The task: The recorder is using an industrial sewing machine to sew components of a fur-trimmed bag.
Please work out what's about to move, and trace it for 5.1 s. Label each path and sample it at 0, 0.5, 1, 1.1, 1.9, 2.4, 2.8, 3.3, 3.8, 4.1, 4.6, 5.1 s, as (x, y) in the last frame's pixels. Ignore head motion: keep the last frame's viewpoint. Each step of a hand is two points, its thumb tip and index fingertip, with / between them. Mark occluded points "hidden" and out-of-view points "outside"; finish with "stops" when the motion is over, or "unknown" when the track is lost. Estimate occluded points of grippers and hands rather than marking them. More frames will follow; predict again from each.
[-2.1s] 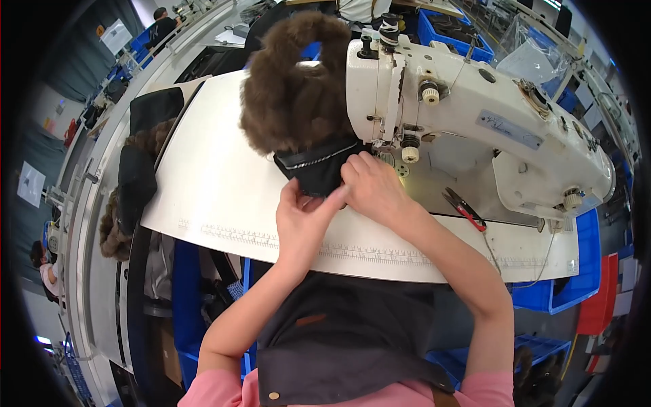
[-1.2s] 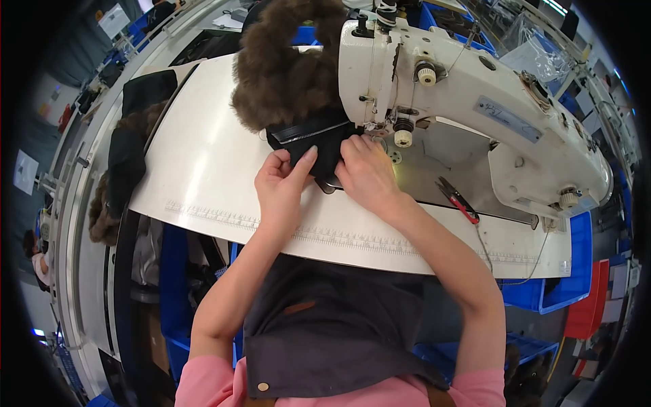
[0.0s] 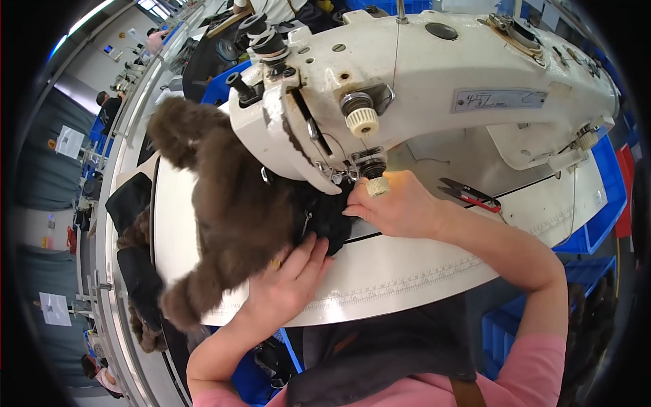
brown fur bag with black lining: (254, 216) (234, 222) (281, 294) (276, 294) (215, 240) (246, 275) (252, 284) (255, 292) (248, 291) (254, 291) (227, 245) (237, 228)
left hand: (324, 259)/(325, 240) (324, 243)/(337, 221) (328, 230)/(327, 219) (327, 229)/(323, 221) (318, 229)/(314, 222) (317, 223)/(313, 213) (323, 234)/(316, 225) (310, 231)/(305, 223) (312, 224)/(305, 217) (315, 226)/(310, 217) (325, 228)/(329, 222) (336, 230)/(341, 224)
right hand: (349, 215)/(362, 203) (353, 220)/(353, 212) (341, 218)/(345, 210) (347, 219)/(347, 211) (353, 290)/(338, 271) (366, 259)/(351, 244) (367, 266)/(350, 246) (368, 272)/(356, 254) (359, 260)/(344, 240) (360, 248)/(345, 225) (349, 252)/(337, 230) (364, 241)/(356, 222)

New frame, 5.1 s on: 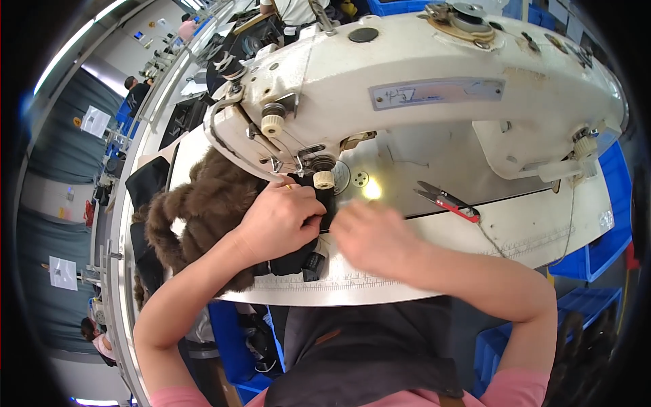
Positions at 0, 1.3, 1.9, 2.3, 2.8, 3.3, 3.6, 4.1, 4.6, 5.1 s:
brown fur bag with black lining: (229, 209) (239, 203) (239, 206) (234, 206) (243, 272) (248, 268) (247, 260) (244, 256) (243, 259) (244, 264)
left hand: (316, 221)/(321, 215) (325, 240)/(320, 208) (335, 247)/(321, 216) (335, 232)/(319, 208) (307, 215)/(306, 203) (312, 218)/(297, 224) (303, 210)/(292, 205) (301, 206)/(298, 200) (305, 212)/(301, 205) (300, 211)/(296, 205)
right hand: (343, 235)/(337, 216) (363, 226)/(344, 216) (361, 227)/(340, 218) (362, 219)/(366, 217) (352, 211)/(352, 203) (350, 224)/(346, 214) (338, 276)/(341, 271) (341, 241)/(334, 223) (329, 256)/(320, 226) (335, 246)/(333, 213)

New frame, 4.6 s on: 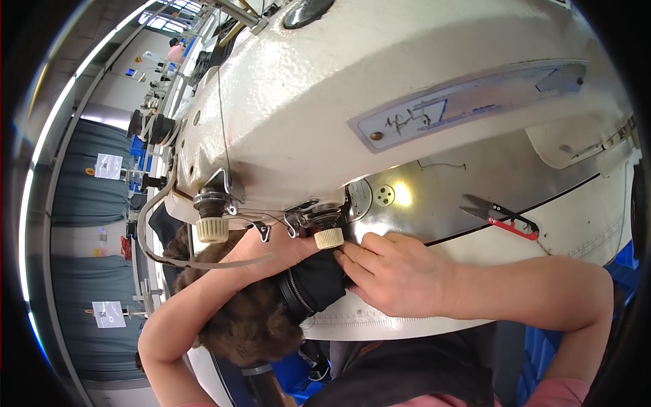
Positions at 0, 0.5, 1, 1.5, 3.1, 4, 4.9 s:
brown fur bag with black lining: (270, 300) (272, 303) (274, 303) (277, 296) (296, 271) (287, 259) (275, 266)
left hand: (328, 236)/(324, 227) (323, 234)/(318, 227) (329, 229)/(325, 219) (333, 227)/(323, 221) (394, 297)/(356, 249) (386, 275)/(350, 231) (382, 269)/(341, 226)
right hand: (362, 282)/(346, 253) (367, 269)/(359, 233) (372, 269)/(353, 229) (362, 257)/(359, 238) (415, 237)/(402, 232) (398, 231)/(380, 218) (400, 226)/(396, 215)

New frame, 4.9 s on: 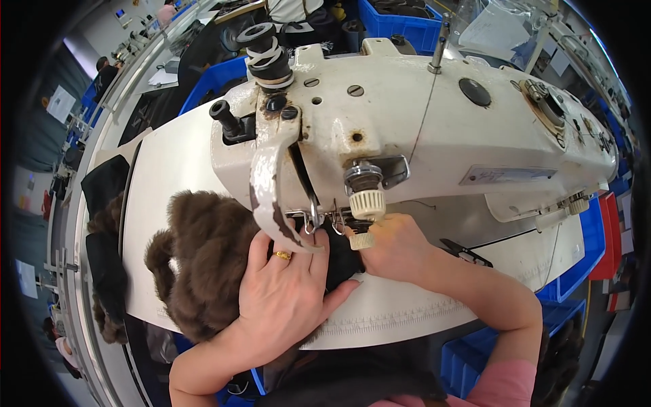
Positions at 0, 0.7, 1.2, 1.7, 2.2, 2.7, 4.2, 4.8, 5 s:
brown fur bag with black lining: (232, 267) (219, 281) (220, 288) (218, 294) (194, 304) (199, 319) (187, 322) (212, 289) (206, 290)
left hand: (350, 283)/(319, 236) (304, 344)/(285, 318) (306, 349)/(288, 328) (300, 360)/(283, 348) (253, 354)/(232, 355) (266, 373)/(266, 354) (169, 336)/(199, 334) (214, 308)/(217, 307) (179, 310)/(193, 302)
right hand: (361, 246)/(359, 236) (320, 269)/(332, 284) (336, 249)/(310, 243) (298, 331)/(300, 305) (271, 328)/(284, 319) (245, 355)/(253, 361) (230, 340)/(227, 322) (255, 340)/(249, 336) (272, 329)/(284, 325)

